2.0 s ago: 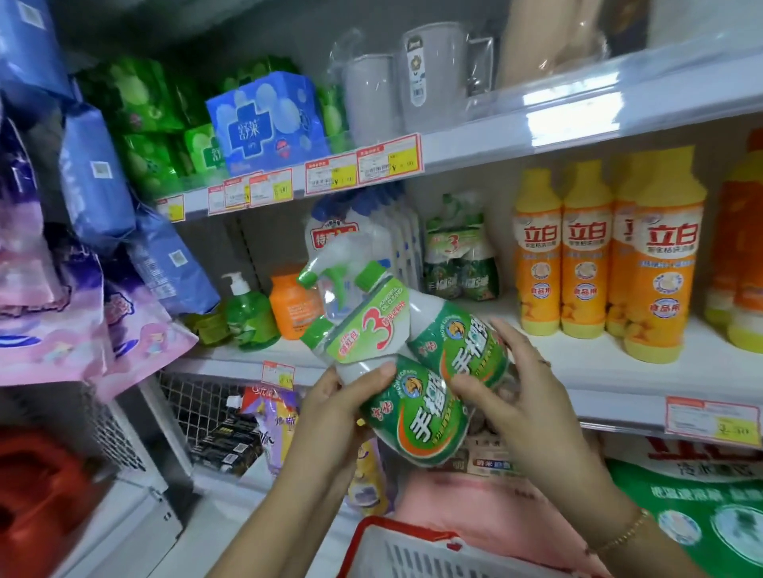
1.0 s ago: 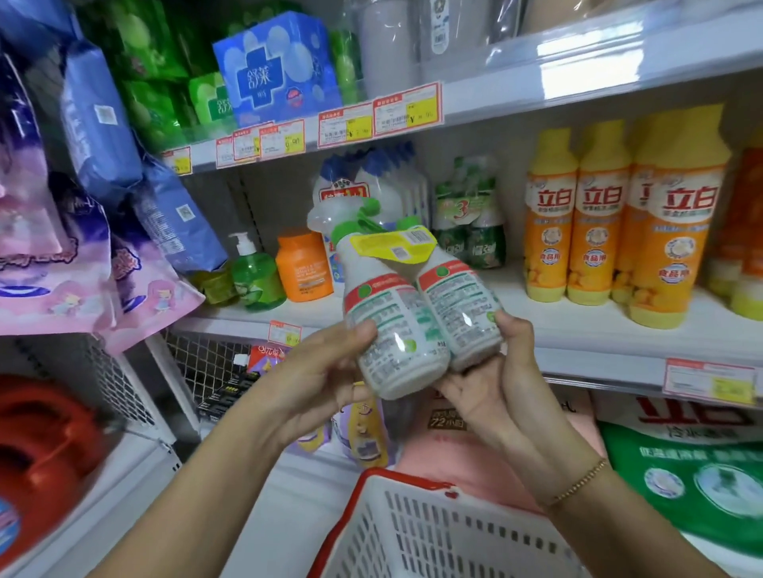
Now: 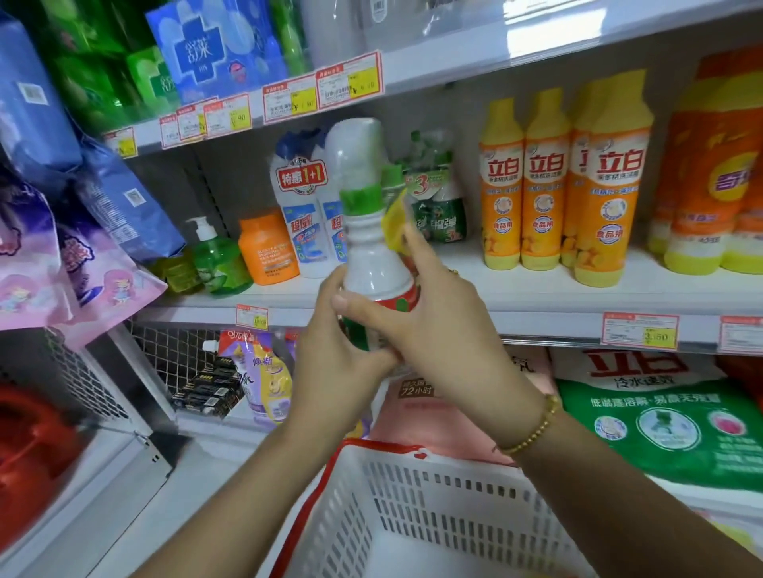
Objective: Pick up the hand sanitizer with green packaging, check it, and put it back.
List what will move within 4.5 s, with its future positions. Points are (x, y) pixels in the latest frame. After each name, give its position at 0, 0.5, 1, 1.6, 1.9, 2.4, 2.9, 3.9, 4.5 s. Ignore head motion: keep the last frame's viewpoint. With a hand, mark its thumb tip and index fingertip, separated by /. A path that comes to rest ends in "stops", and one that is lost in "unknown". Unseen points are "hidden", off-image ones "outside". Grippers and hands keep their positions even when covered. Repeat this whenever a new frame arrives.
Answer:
green spray bottle twin pack: (376, 256) (581, 225) outside outside outside outside hidden hidden hidden
green spray bottle twin pack: (434, 194) (434, 194) (434, 194) (434, 194) (434, 194) (434, 194) (434, 194) (444, 198) (412, 211)
left hand: (410, 340)/(370, 264) (569, 350)/(516, 248) outside outside outside outside (454, 239)/(442, 253) (447, 224)/(424, 210) (406, 255)/(375, 214)
right hand: (330, 300)/(387, 218) (531, 253)/(590, 202) outside outside outside outside (524, 272)/(532, 265) (485, 250)/(496, 272) (499, 248)/(499, 242)

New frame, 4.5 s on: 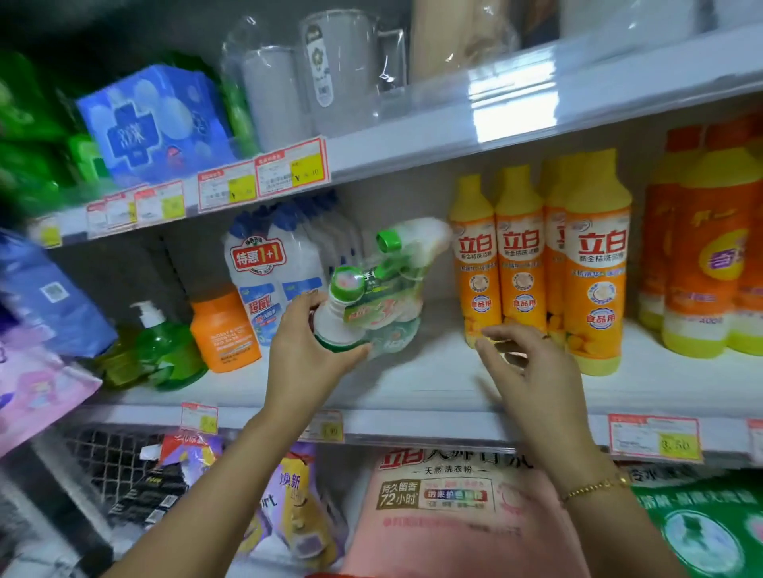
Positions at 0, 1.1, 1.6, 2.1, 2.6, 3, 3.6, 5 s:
green spray bottle twin pack: (376, 298) (230, 379) (214, 386) (270, 350) (247, 390) (189, 382) (207, 402) (384, 307)
left hand: (373, 347)/(335, 302) (185, 471)/(217, 417) (174, 426)/(207, 389) (208, 402)/(192, 347) (230, 428)/(240, 409) (226, 431)/(225, 399) (116, 469)/(215, 417) (379, 357)/(351, 305)
right hand: (478, 339)/(478, 329) (316, 396)/(336, 332) (280, 478)/(266, 388) (275, 436)/(330, 355) (326, 384)/(351, 329) (248, 503)/(249, 372) (256, 475)/(252, 435) (502, 355)/(517, 359)

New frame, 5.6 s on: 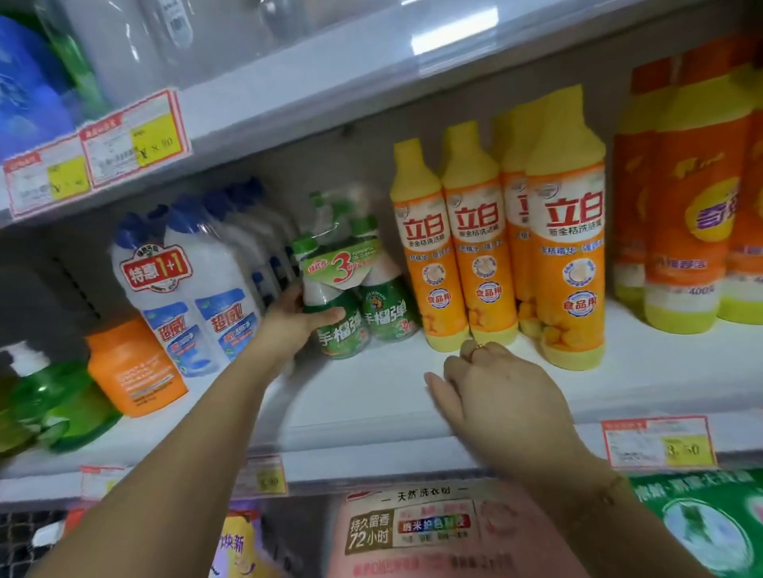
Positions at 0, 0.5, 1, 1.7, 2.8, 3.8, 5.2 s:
green spray bottle twin pack: hidden hidden hidden outside hidden (329, 311) (448, 353)
green spray bottle twin pack: (352, 280) (355, 256) (355, 260) (355, 260) (355, 260) hidden hidden
left hand: (344, 316)/(327, 286) (344, 281)/(329, 265) (363, 293)/(358, 333) outside unknown
right hand: (433, 373)/(460, 394) (420, 373)/(451, 392) (436, 369)/(451, 389) outside unknown

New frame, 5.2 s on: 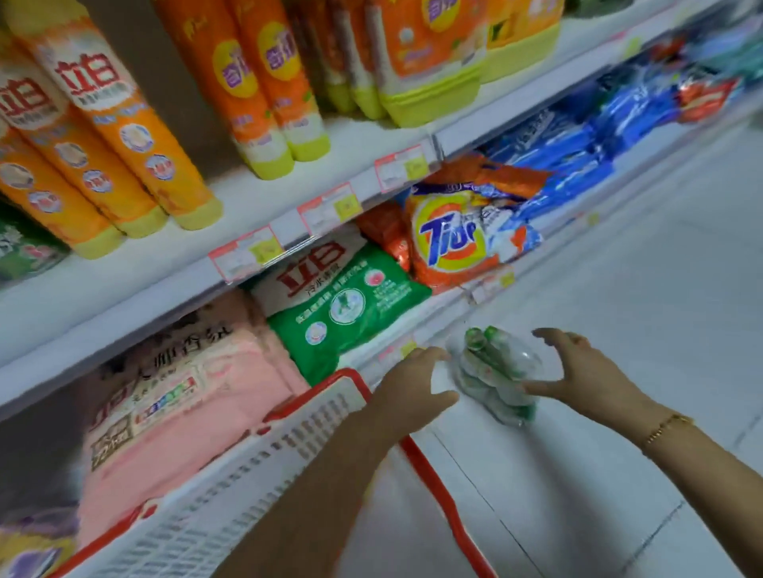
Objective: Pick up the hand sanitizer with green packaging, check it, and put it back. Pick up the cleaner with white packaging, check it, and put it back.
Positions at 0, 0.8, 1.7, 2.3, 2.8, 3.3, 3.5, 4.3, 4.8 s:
green spray bottle twin pack: (498, 375) (498, 364) outside outside outside stops
left hand: (455, 390)/(449, 354) (488, 376)/(450, 323) outside outside outside outside outside unknown
right hand: (518, 388)/(532, 335) (488, 319)/(495, 301) outside (17, 276)/(74, 274) (33, 289)/(86, 305) outside/(12, 345) outside/(4, 345) outside outside

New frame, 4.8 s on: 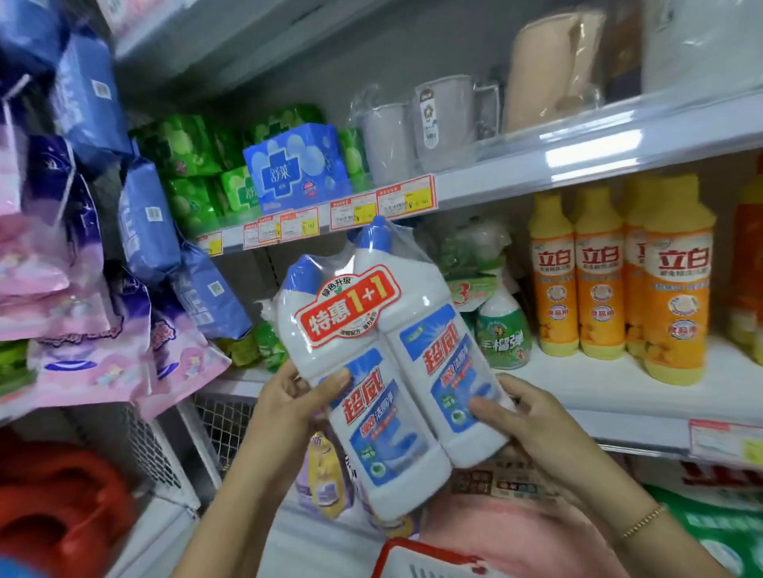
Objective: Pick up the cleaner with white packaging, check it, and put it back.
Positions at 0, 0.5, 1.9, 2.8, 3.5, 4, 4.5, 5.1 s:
white cleaner twin pack with blue caps: (387, 364) (328, 348) (358, 407) (265, 527) outside outside stops
left hand: (359, 384)/(348, 351) (302, 356)/(301, 342) (278, 373)/(315, 392) (221, 577)/(225, 534) outside (226, 476)/(218, 463) (370, 300)/(360, 290) (379, 296)/(363, 289)
right hand: (468, 412)/(455, 389) (364, 472)/(377, 364) (408, 405)/(381, 417) (284, 549)/(286, 520) (285, 566)/(298, 540) (327, 422)/(334, 422) (414, 375)/(452, 386) (416, 374)/(450, 382)

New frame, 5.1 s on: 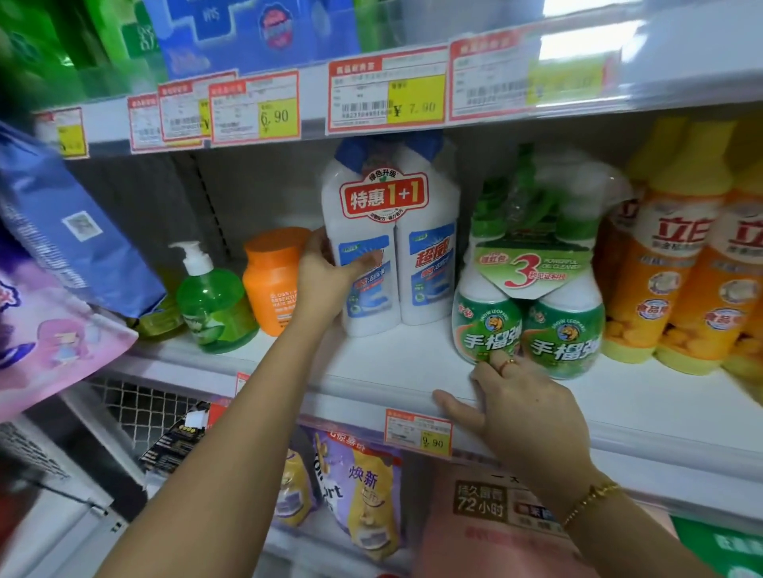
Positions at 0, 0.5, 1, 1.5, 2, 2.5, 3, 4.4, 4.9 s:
white cleaner twin pack with blue caps: (391, 236) (346, 251) (284, 404) (381, 484) (290, 445) (229, 457) (318, 466) (272, 409) outside
left hand: (377, 255)/(351, 240) (339, 261)/(325, 256) (271, 457)/(253, 387) outside/(290, 485) (269, 519)/(274, 440) (223, 519)/(223, 429) (190, 467)/(148, 426) outside/(89, 395) outside
right hand: (441, 390)/(484, 395) (442, 391)/(485, 398) (413, 456)/(439, 368) (448, 557)/(446, 491) (370, 577)/(431, 418) outside/(305, 570) (453, 477)/(430, 442) outside/(308, 526) outside

